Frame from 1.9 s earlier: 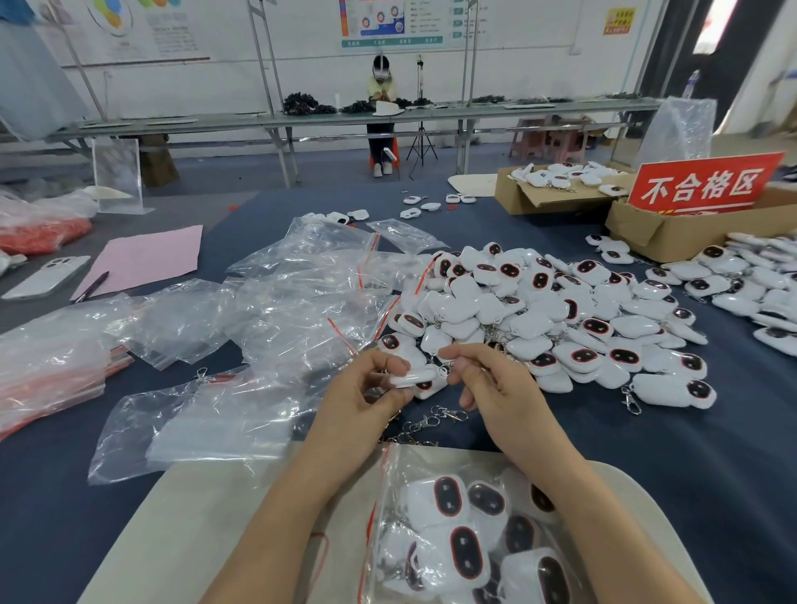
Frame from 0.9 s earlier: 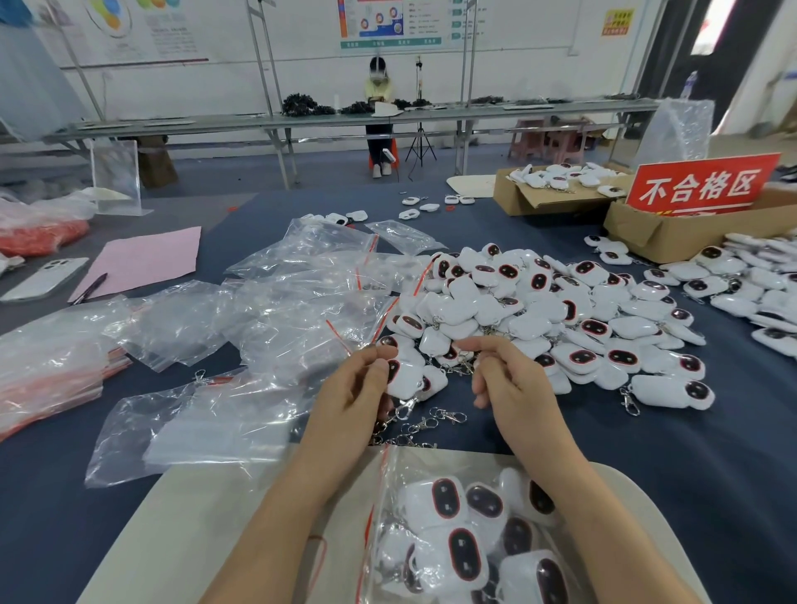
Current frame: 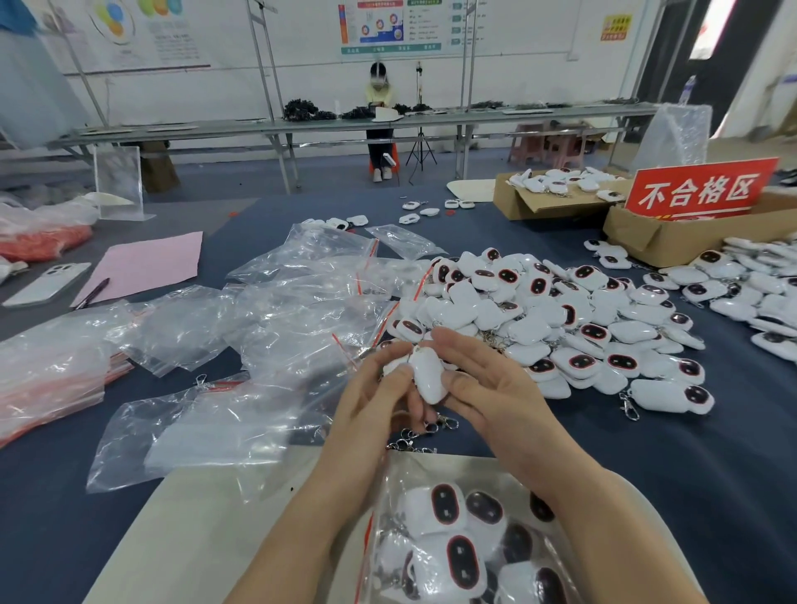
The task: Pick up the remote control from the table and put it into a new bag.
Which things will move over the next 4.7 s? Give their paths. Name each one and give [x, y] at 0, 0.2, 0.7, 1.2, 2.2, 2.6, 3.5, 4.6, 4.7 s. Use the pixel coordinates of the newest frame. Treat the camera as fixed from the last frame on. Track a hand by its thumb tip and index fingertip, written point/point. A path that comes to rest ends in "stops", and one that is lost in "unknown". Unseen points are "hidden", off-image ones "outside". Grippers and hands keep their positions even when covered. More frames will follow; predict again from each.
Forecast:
white remote control with black and red button panel: [427, 374] [437, 384] [441, 381] [444, 381] [418, 379] [419, 372] [422, 379] [326, 457] [332, 479]
left hand: [410, 368]/[422, 350] [411, 358]/[439, 377] [419, 375]/[427, 368] [416, 373]/[429, 369] [411, 378]/[415, 377] [426, 376]/[419, 363] [408, 372]/[419, 365] [327, 435]/[341, 430] [332, 462]/[337, 440]
right hand: [442, 376]/[429, 337] [449, 369]/[433, 342] [456, 353]/[430, 366] [452, 356]/[435, 366] [427, 375]/[424, 353] [433, 372]/[433, 357] [435, 375]/[438, 366] [399, 409]/[388, 415] [395, 428]/[394, 439]

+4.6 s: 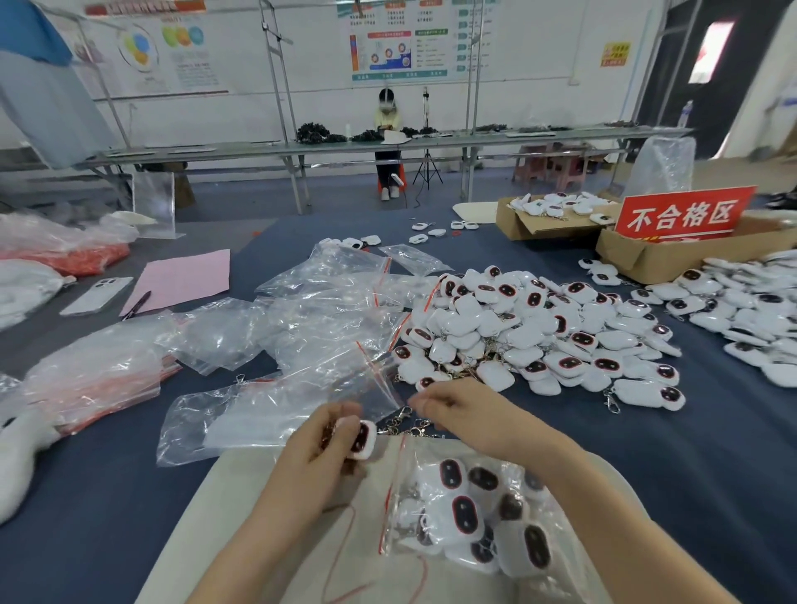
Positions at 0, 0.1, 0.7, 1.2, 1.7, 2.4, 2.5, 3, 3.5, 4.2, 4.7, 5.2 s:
white remote control with black and red button panel: [354, 438] [359, 457] [414, 460] [417, 469] [421, 478] stops
white remote control with black and red button panel: [412, 362] [412, 362] [412, 362] [412, 362] [412, 362] [412, 362] [412, 362] [419, 373] [420, 374] [405, 347] [426, 364] [431, 380]
left hand: [354, 421]/[366, 417] [359, 443]/[363, 426] [400, 457]/[387, 438] [410, 462]/[415, 423] [358, 425]/[383, 417] [417, 380]/[415, 361] [429, 385]/[423, 363] [436, 396]/[432, 369] [429, 384]/[427, 364] [392, 345]/[401, 349] [421, 364]/[426, 358] [421, 372]/[424, 364]
right hand: [414, 401]/[404, 407] [410, 416]/[409, 428] [406, 428]/[405, 436] [398, 430]/[399, 445] [456, 377]/[444, 374] [458, 369]/[454, 360] [453, 372]/[450, 358] [445, 384]/[437, 364] [446, 387]/[437, 368] [443, 380]/[438, 367] [444, 375]/[436, 366] [444, 376]/[443, 369]

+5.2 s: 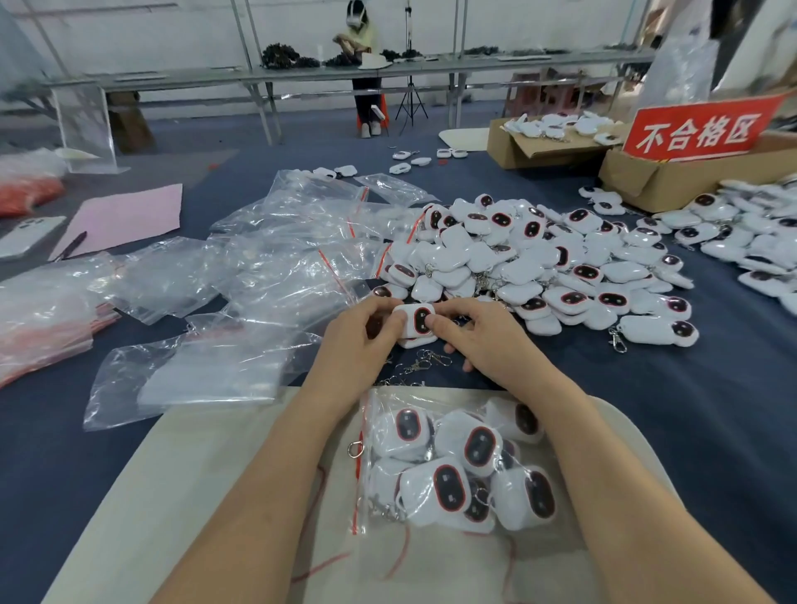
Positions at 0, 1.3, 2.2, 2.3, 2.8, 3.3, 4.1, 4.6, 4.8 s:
white remote control with black and red button panel: [402, 431] [402, 431] [409, 423] [415, 413] hidden hidden hidden hidden hidden
white remote control with black and red button panel: [413, 320] [411, 332] [402, 336] hidden hidden hidden hidden hidden hidden
clear zip bag full of remotes: [458, 463] [458, 463] [459, 460] [450, 453] [407, 356] [385, 459] [389, 461] [385, 455] [384, 454]
left hand: [402, 311]/[406, 302] [397, 331]/[401, 318] [367, 502]/[362, 517] [349, 477]/[354, 491] [304, 258]/[316, 282] [328, 351]/[347, 337] [299, 365]/[313, 372] [294, 366]/[309, 384] [294, 366]/[306, 388]
right hand: [429, 315]/[427, 308] [429, 321]/[421, 311] [377, 371]/[369, 381] [395, 345]/[385, 357] [504, 210]/[487, 220] [398, 373]/[399, 353] [317, 365]/[321, 359] [343, 366]/[349, 361] [338, 359]/[341, 356]

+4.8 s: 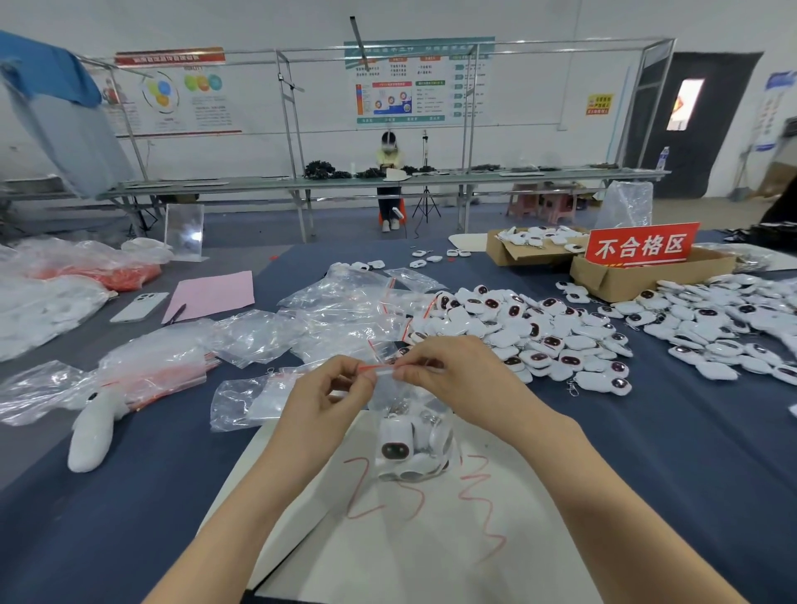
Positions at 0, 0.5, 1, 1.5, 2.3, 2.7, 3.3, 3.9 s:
left hand: [370, 372]/[376, 382] [378, 373]/[388, 376] [390, 376]/[397, 378] [409, 379]/[410, 381] [429, 370]/[428, 373] [441, 367]/[440, 371] [426, 361]/[418, 373] [393, 388]/[363, 408]
right hand: [392, 370]/[392, 370] [401, 373]/[402, 372] [406, 374]/[406, 374] [413, 375]/[416, 374] [433, 373]/[431, 371] [431, 376]/[428, 378] [428, 359]/[423, 367] [449, 347]/[436, 346]

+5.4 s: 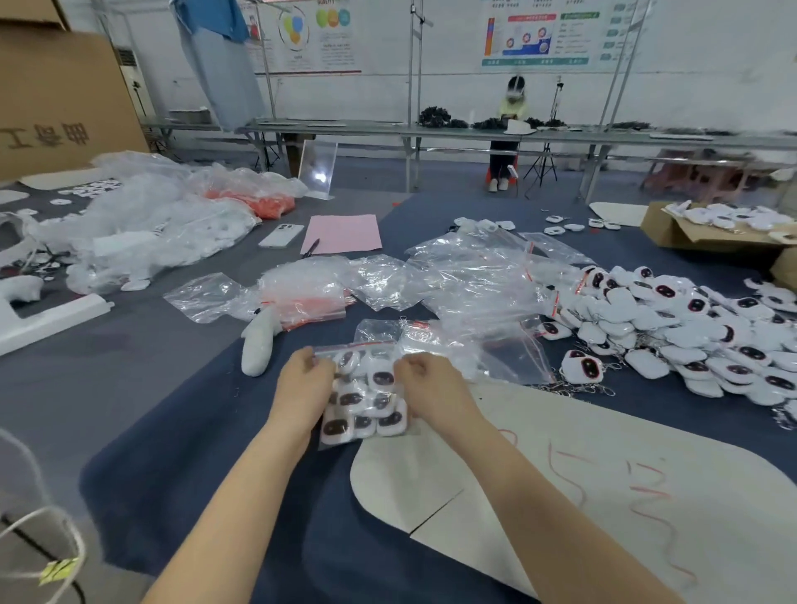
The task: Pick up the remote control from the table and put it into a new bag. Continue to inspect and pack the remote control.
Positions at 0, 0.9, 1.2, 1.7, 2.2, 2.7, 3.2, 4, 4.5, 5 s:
white remote control with black and red button panel: [582, 365] [582, 365] [582, 365] [582, 365] [586, 361] [591, 358] [589, 361] [597, 362] [596, 358] [592, 352]
clear zip bag with red seal line: hidden [556, 311] [641, 357] [672, 482] [639, 464] stops
left hand: [325, 366]/[317, 348] [514, 311]/[520, 289] [660, 497]/[679, 490] [550, 369]/[556, 363] [591, 362]/[584, 351] [588, 353]/[596, 352] [586, 357]/[592, 357] [595, 355]/[606, 349] [602, 366]/[613, 343] [594, 360]/[599, 347]
right hand: [395, 361]/[391, 367] [569, 343]/[558, 359] [626, 328]/[623, 345] [619, 419]/[656, 442] [613, 362]/[601, 363] [603, 355]/[605, 338] [601, 356]/[604, 342] [606, 357]/[606, 349] [607, 353]/[605, 343] [605, 351]/[603, 339]

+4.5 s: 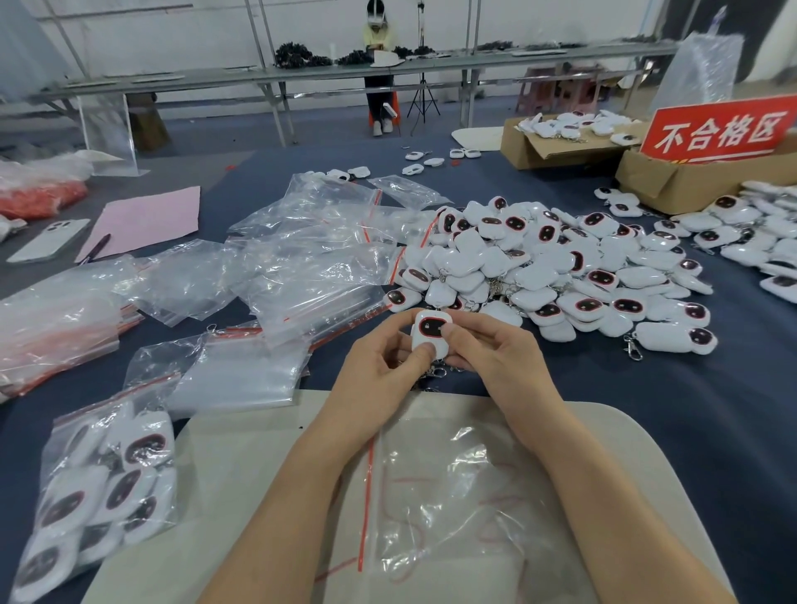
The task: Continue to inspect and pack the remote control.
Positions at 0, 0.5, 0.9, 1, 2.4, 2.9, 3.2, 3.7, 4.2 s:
white remote control with black and red button panel: [431, 334] [428, 326] [435, 333] [434, 331] [398, 308] [330, 433] [357, 477] [403, 496] [454, 509]
clear zip bag with red seal line: [458, 501] [458, 501] [458, 501] [458, 501] [458, 501] [452, 508] [471, 517] [483, 510] [484, 510]
left hand: [436, 344]/[445, 312] [430, 337]/[431, 320] [428, 347]/[432, 333] [429, 343]/[430, 328] [404, 315]/[411, 314] [325, 431]/[327, 422] [339, 477]/[358, 479] [375, 496]/[392, 503] [400, 480]/[413, 499]
right hand: [441, 325]/[436, 314] [438, 324]/[436, 308] [435, 335]/[443, 292] [435, 335]/[445, 290] [459, 304]/[433, 343] [374, 404]/[379, 394] [366, 434]/[380, 436] [382, 414]/[395, 430] [399, 400]/[394, 431]

